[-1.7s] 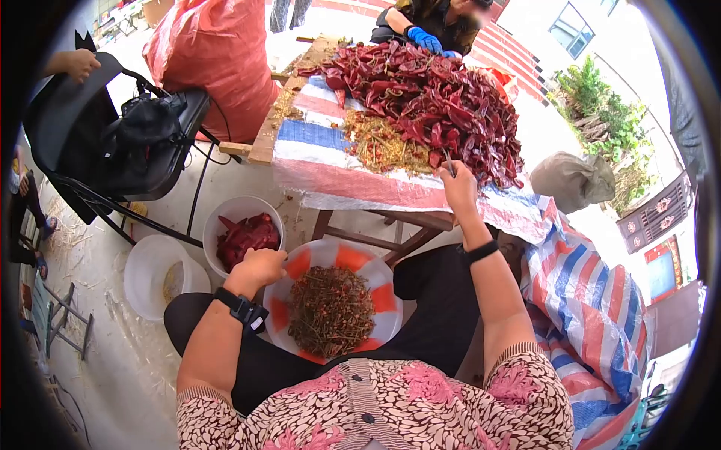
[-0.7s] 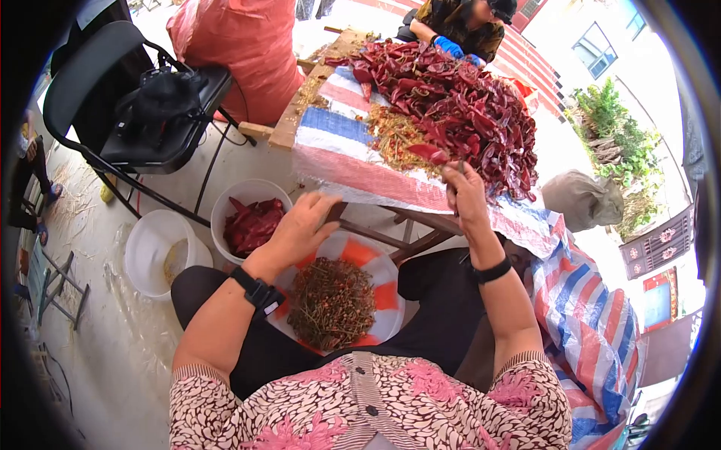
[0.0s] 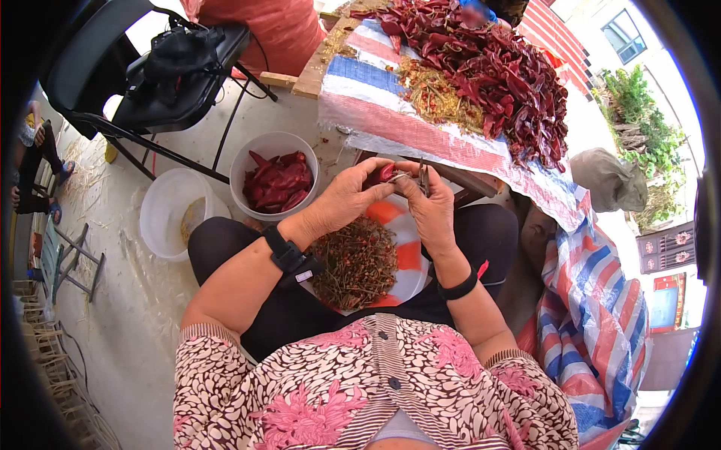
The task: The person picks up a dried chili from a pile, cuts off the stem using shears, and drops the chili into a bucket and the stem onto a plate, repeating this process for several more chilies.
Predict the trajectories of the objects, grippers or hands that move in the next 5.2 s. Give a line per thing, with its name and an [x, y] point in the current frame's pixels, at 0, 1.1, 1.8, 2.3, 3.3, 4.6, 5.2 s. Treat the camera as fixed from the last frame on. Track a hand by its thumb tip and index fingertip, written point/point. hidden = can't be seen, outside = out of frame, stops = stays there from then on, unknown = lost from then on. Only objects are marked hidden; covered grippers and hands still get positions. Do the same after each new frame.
small blue-handled shears: [424, 180] [412, 215] hidden hidden [432, 178] hidden [480, 155]
dried red chili: [382, 174] [377, 193] hidden hidden hidden hidden hidden
dried red chili: hidden hidden hidden [504, 130] [401, 166] hidden hidden
dried red chili: hidden hidden hidden hidden hidden [492, 123] [460, 132]
left hand: [395, 185]/[398, 167] [388, 211]/[386, 196] [305, 181]/[302, 166] [319, 215]/[316, 202] [400, 184]/[406, 155] [327, 163]/[322, 134] [369, 169]/[374, 162]
right hand: [398, 179]/[398, 169] [417, 178]/[408, 177] [379, 256]/[377, 249] [501, 127]/[505, 128] [411, 174]/[409, 166] [488, 126]/[495, 134] [469, 137]/[467, 139]

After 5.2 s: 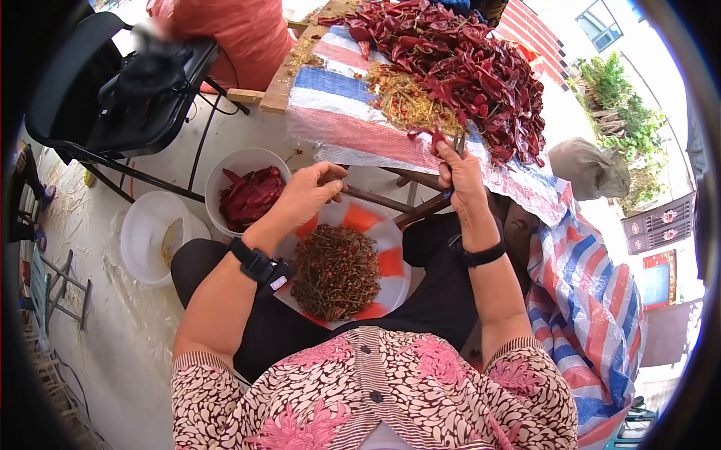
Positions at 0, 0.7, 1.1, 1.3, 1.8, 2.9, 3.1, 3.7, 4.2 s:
small blue-handled shears: [455, 160] [435, 145] [418, 149] [377, 188] [357, 199] [353, 198] [355, 198] [370, 209] [377, 212]
dried red chili: [433, 138] [293, 179] hidden hidden hidden hidden hidden hidden hidden
dried red chili: hidden [419, 134] [405, 136] [360, 172] [336, 175] [333, 193] [334, 197] [339, 208] [338, 214]
left hand: [341, 185]/[346, 176] [288, 167]/[285, 155] [313, 177]/[310, 153] [353, 186]/[355, 157] [335, 185]/[336, 169] [335, 198]/[335, 190] [339, 201]/[338, 193] [344, 200]/[346, 199] [348, 209]/[346, 210]
right hand: [443, 143]/[441, 144] [424, 146]/[431, 139] [401, 152]/[404, 148] [359, 191]/[356, 187] [364, 199]/[362, 190] [352, 205]/[361, 193] [350, 204]/[356, 195] [373, 202]/[361, 207] [366, 216]/[366, 196]

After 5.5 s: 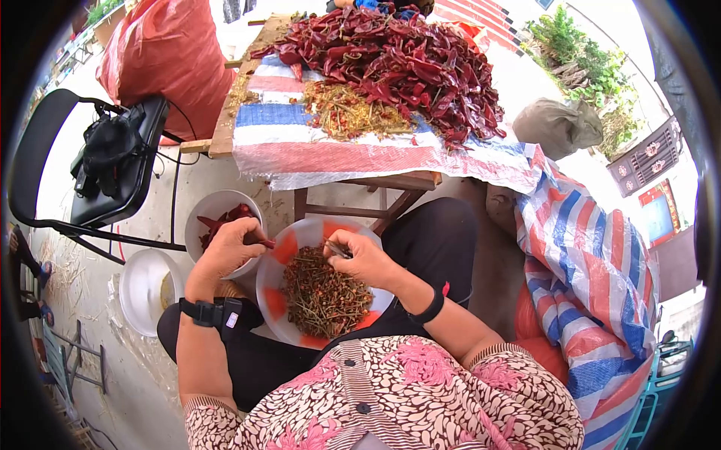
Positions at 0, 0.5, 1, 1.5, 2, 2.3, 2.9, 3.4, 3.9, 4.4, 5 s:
small blue-handled shears: [338, 250] [381, 216] [449, 149] [359, 167] [341, 167] [348, 162] [352, 171] [344, 184] [326, 219] [421, 109] [425, 120]
dried red chili: hidden hidden hidden [336, 199] [318, 194] [325, 193] [329, 191] [323, 196] [268, 205] hidden hidden
chili stem: hidden hidden hidden [339, 166] [323, 160] [333, 159] [338, 169] [330, 186] [305, 235] hidden hidden
left hand: [261, 250]/[260, 242] [250, 258]/[249, 239] [264, 257]/[265, 239] [330, 207]/[334, 188] [301, 188]/[311, 191] [318, 215]/[309, 182] [332, 189]/[333, 192] [323, 206]/[323, 197] [270, 216]/[270, 194] [272, 228]/[274, 218] [314, 213]/[318, 194]
right hand: [330, 263]/[330, 259] [372, 217]/[371, 207] [455, 154]/[447, 143] [339, 169]/[339, 168] [320, 164]/[319, 166] [329, 166]/[331, 166] [331, 173]/[336, 176] [334, 171]/[335, 175] [321, 236]/[318, 220] [415, 109]/[424, 105] [411, 102]/[416, 105]

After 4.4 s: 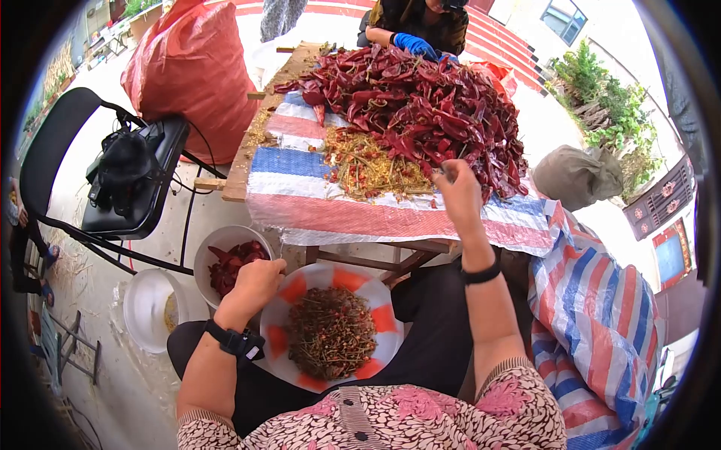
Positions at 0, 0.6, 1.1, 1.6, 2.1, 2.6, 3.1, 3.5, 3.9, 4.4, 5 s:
small blue-handled shears: [444, 172] [447, 192] [352, 261] [387, 244] [417, 229] [332, 305] [315, 285] [336, 284] [348, 287] [412, 246] [456, 124]
dried red chili: hidden [427, 173] [315, 244] hidden hidden hidden hidden hidden hidden hidden hidden
dried red chili: hidden hidden hidden hidden [407, 192] [295, 255] [297, 291] [309, 294] [312, 299] [259, 275] hidden
left hand: [280, 283]/[283, 272] [321, 280]/[327, 259] [311, 247]/[315, 246] [238, 274]/[228, 262] [299, 271]/[302, 241] [309, 267]/[313, 234] [313, 278]/[314, 269] [318, 296]/[319, 288] [317, 305]/[319, 297] [257, 285]/[260, 262] [275, 304]/[277, 287]
right hand: [438, 173]/[447, 167] [434, 171]/[439, 174] [329, 261]/[331, 245] [465, 172]/[469, 178] [411, 196]/[410, 205] [318, 269]/[313, 282] [299, 277]/[303, 268] [319, 269]/[319, 274] [334, 270]/[334, 275] [394, 250]/[397, 243] [453, 130]/[456, 121]

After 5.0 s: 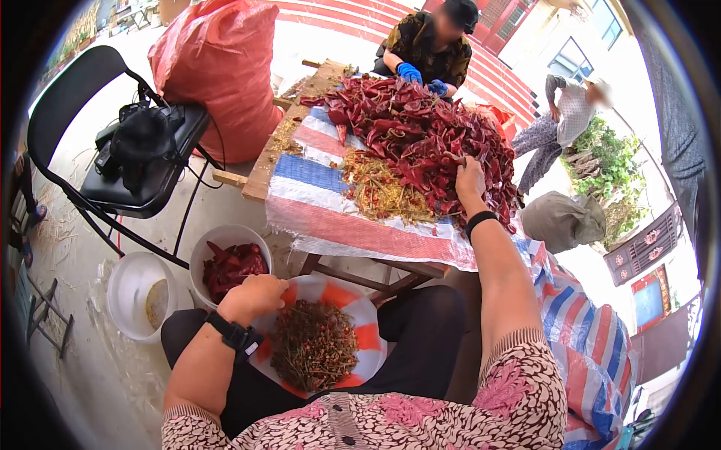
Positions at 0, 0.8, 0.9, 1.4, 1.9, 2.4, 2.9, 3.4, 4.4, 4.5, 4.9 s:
small blue-handled shears: [463, 163] [366, 325] [391, 315] [373, 336] [369, 337] [369, 365] [370, 347] [356, 344] hidden hidden hidden
dried red chili: hidden [335, 298] [338, 309] [344, 330] [346, 340] [350, 342] [337, 359] [335, 349] hidden hidden hidden
left hand: [278, 306]/[281, 290] [338, 286]/[347, 285] [343, 299]/[351, 296] [350, 336]/[351, 323] [355, 343]/[357, 340] [354, 351]/[354, 352] [346, 346]/[349, 353] [343, 349]/[343, 355] [274, 303]/[271, 279] [279, 306]/[278, 282] [298, 307]/[296, 279]
right hand: [460, 168]/[464, 160] [358, 321]/[355, 313] [370, 310]/[369, 303] [356, 334]/[359, 329] [353, 336]/[353, 334] [362, 331]/[355, 334] [349, 345]/[354, 342] [347, 326]/[343, 331] [445, 192]/[447, 186] [447, 176]/[448, 168] [455, 176]/[455, 162]

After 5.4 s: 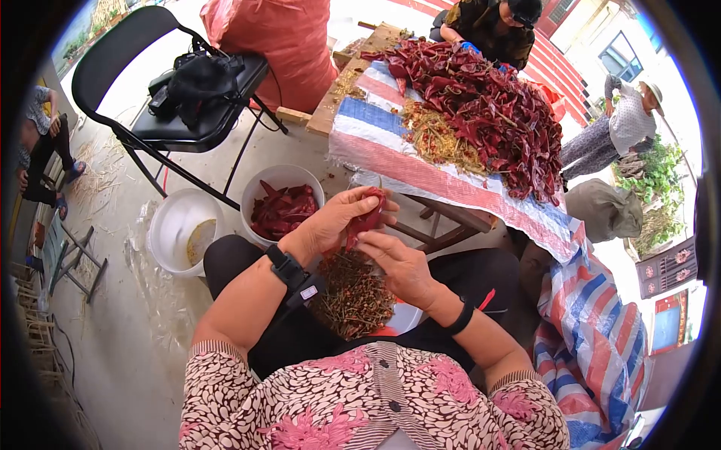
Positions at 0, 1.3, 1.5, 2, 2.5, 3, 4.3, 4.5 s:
small blue-handled shears: hidden [401, 236] [395, 253] [397, 270] hidden hidden [403, 215] [407, 213]
dried red chili: [365, 216] [376, 230] [375, 240] [367, 264] hidden hidden hidden hidden
left hand: [374, 198]/[389, 194] [375, 239]/[378, 237] [375, 245]/[377, 244] [365, 269]/[363, 275] [313, 214]/[319, 192] [326, 249]/[331, 233] [367, 226]/[377, 193] [371, 229]/[377, 204]
right hand: [382, 256]/[366, 241] [390, 216]/[387, 220] [388, 223]/[381, 229] [390, 242]/[387, 247] [416, 252]/[414, 255] [520, 157]/[516, 154] [383, 213]/[380, 208] [384, 213]/[384, 210]

